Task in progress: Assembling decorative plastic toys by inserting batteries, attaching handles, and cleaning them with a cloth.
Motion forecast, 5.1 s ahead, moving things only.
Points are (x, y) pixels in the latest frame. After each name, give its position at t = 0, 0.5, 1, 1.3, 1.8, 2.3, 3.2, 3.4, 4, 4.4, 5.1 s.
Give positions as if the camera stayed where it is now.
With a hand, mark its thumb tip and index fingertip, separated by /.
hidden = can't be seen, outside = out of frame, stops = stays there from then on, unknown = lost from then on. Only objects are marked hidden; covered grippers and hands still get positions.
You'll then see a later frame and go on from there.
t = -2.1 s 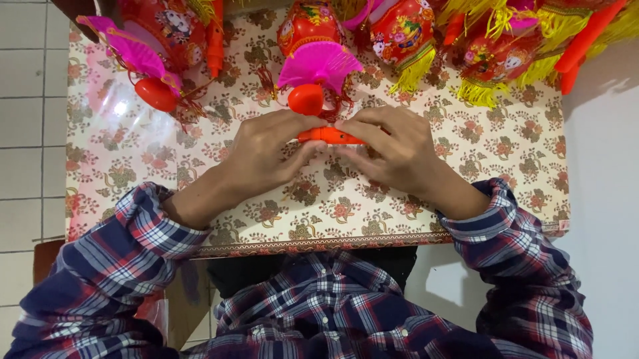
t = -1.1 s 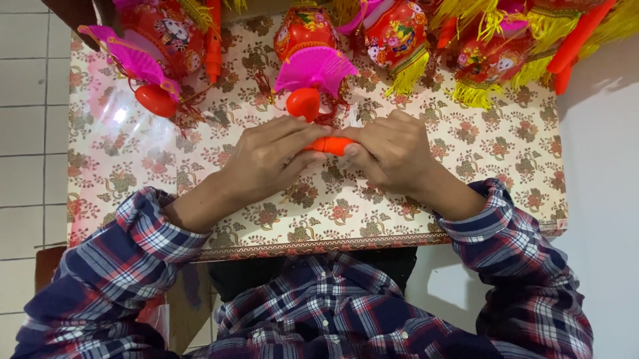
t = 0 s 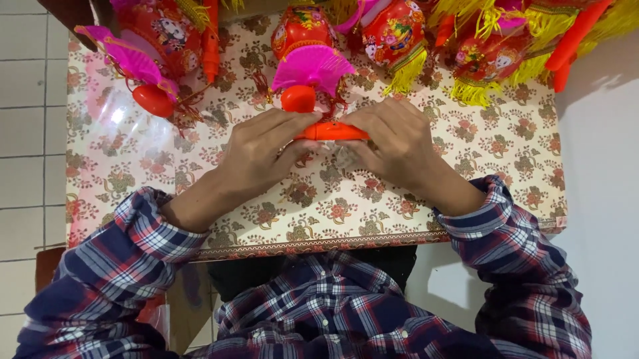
red toy lantern with pink roof: (307, 43) (307, 43) (307, 43) (307, 43) (310, 62) (309, 68) (315, 102) (317, 106) (321, 111) (321, 113) (251, 59)
orange handle tube: (347, 132) (351, 139) (343, 138) (346, 149) (358, 163) (358, 145) (398, 100) (398, 100) (408, 100) (399, 102) (396, 73)
orange handle cap: (310, 132) (313, 136) (316, 140) (326, 150) (320, 166) (333, 144) (400, 60) (401, 59) (421, 64) (405, 68) (381, 61)
left hand: (320, 140)/(323, 118) (322, 143)/(322, 123) (325, 147)/(324, 127) (322, 154)/(329, 140) (314, 163)/(323, 140) (283, 71)/(307, 39) (281, 91)/(284, 112) (282, 94)/(288, 114) (295, 93)/(298, 120) (300, 96)/(295, 119) (276, 95)/(232, 23)
right hand: (341, 137)/(346, 118) (348, 137)/(333, 117) (340, 148)/(338, 128) (353, 134)/(347, 160) (357, 151)/(365, 183) (364, 150)/(369, 167) (412, 101)/(379, 104) (411, 96)/(379, 106) (452, 85)/(391, 115) (425, 87)/(382, 115) (403, 71)/(398, 97)

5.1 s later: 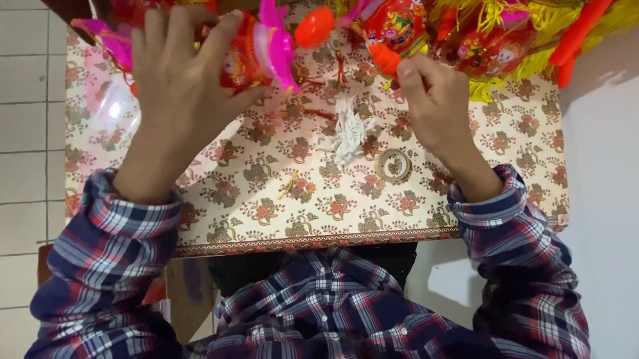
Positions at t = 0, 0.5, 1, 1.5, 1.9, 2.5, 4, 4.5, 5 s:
red toy lantern with pink roof: (250, 52) (272, 99) (265, 86) stops
orange handle tube: (397, 68) (369, 104) (347, 133) (351, 132) (358, 128) (362, 123) (360, 121) (354, 131) (348, 132)
orange handle cap: (382, 55) (349, 99) (329, 133) (327, 133) (324, 128) (319, 123) (317, 123) (323, 132) (327, 133)
left hand: (275, 89)/(231, 15) (289, 97)/(241, 57) (344, 132)/(334, 104) (330, 117)/(318, 121) (332, 112)/(322, 115) (316, 101)/(313, 108) (317, 105)/(316, 105) (335, 128)/(317, 120) (338, 123)/(322, 118)
right hand: (404, 66)/(399, 92) (382, 96)/(378, 116) (363, 121)/(359, 135) (340, 144)/(349, 120) (369, 119)/(354, 123) (353, 129)/(369, 116) (353, 126)/(366, 114) (340, 138)/(347, 120) (344, 142)/(339, 124)

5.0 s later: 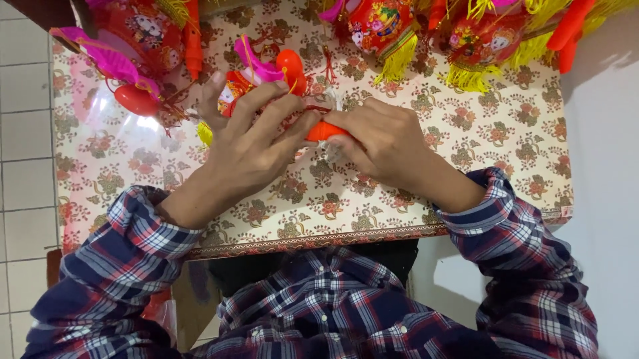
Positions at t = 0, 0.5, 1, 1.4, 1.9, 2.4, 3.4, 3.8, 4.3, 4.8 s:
orange handle tube: (332, 131) (357, 113) (407, 131) (403, 136) (410, 123) (425, 114) (405, 120) (413, 115) (426, 109) (348, 128)
orange handle cap: (312, 133) (299, 122) (300, 125) (302, 124) (302, 125) (300, 125) (302, 126) (302, 127) (302, 127) (306, 135)
blue and white battery: hidden (338, 105) (364, 140) (381, 164) (380, 154) (373, 154) stops
left hand: (323, 122)/(306, 117) (310, 134)/(295, 105) (311, 132)/(297, 110) (316, 132)/(300, 110) (317, 132)/(299, 111) (315, 127)/(300, 111) (318, 129)/(300, 112) (317, 127)/(299, 113) (313, 125)/(298, 114) (320, 137)/(303, 122)
right hand: (328, 141)/(325, 122) (348, 117)/(336, 96) (392, 147)/(389, 135) (393, 166)/(387, 153) (396, 151)/(395, 139) (410, 146)/(405, 133) (387, 172)/(384, 160) (390, 155)/(392, 147) (404, 141)/(409, 125) (344, 138)/(344, 110)

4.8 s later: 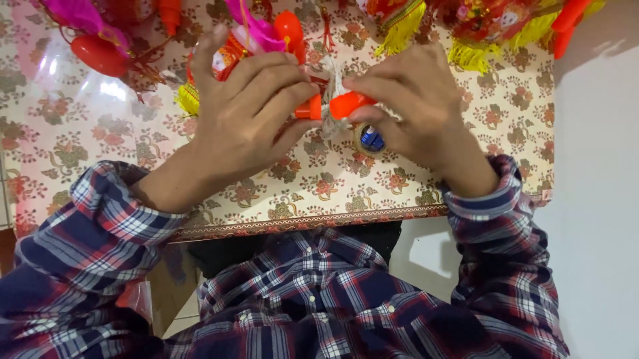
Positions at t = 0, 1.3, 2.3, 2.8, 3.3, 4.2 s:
orange handle tube: (357, 102) (347, 113) (349, 104) (356, 103) (356, 112) (353, 106)
left hand: (327, 111)/(308, 92) (329, 100)/(313, 95) (322, 94)/(311, 88) (329, 106)/(308, 82) (331, 109)/(311, 91) (323, 91)/(307, 89)
right hand: (353, 112)/(354, 82) (324, 140)/(347, 101) (336, 120)/(351, 89) (334, 119)/(360, 91) (351, 119)/(360, 95) (331, 119)/(356, 95)

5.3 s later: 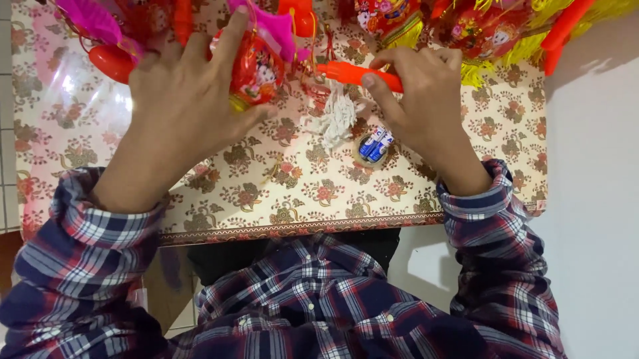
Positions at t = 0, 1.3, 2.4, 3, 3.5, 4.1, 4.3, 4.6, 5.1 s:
red toy lantern with pink roof: (257, 62) (286, 78) (293, 76) (287, 67) (289, 65) (285, 69) (288, 70) (292, 69) (295, 75)
orange handle tube: (373, 79) hidden (390, 51) stops
orange handle cap: (333, 70) hidden (348, 48) stops
white stringy cloth: (336, 117) (348, 65) (331, 100) (303, 85) (308, 91) (308, 99) (317, 88) (324, 83) (359, 62)
left hand: (277, 101)/(236, 8) (291, 119)/(268, 40) (298, 129)/(280, 61) (299, 119)/(275, 62) (301, 119)/(275, 58) (289, 107)/(291, 60) (284, 96)/(292, 62) (280, 90)/(293, 64) (279, 97)/(298, 72)
right hand: (366, 74)/(377, 70) (352, 82)/(365, 66) (342, 103)/(336, 84) (318, 107)/(310, 93) (321, 105)/(318, 93) (323, 108)/(315, 106) (331, 100)/(324, 102) (334, 102)/(321, 94) (362, 68)/(359, 47)

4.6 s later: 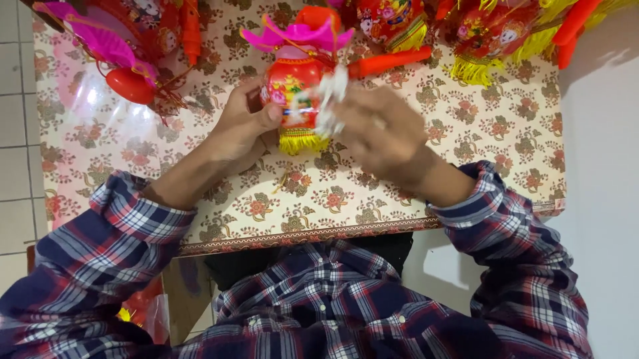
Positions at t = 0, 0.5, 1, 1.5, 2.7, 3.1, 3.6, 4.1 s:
red toy lantern with pink roof: (299, 86) (302, 92) (312, 85) (306, 77) (294, 91) (299, 98) (300, 93) (300, 100)
white stringy cloth: (329, 102) (364, 80) (335, 109) (326, 101) (311, 113) (328, 94) (312, 120) (337, 94)
left hand: (287, 107)/(300, 78) (286, 113)/(304, 85) (289, 108)/(309, 74) (278, 93)/(284, 52) (253, 76)/(297, 92) (266, 85)/(307, 90) (275, 89)/(312, 105) (257, 84)/(318, 80)
right hand: (341, 115)/(328, 108) (368, 79)/(364, 61) (341, 122)/(343, 111) (340, 104)/(331, 95) (308, 128)/(305, 127) (330, 98)/(313, 92) (303, 149)/(304, 150) (350, 112)/(336, 104)

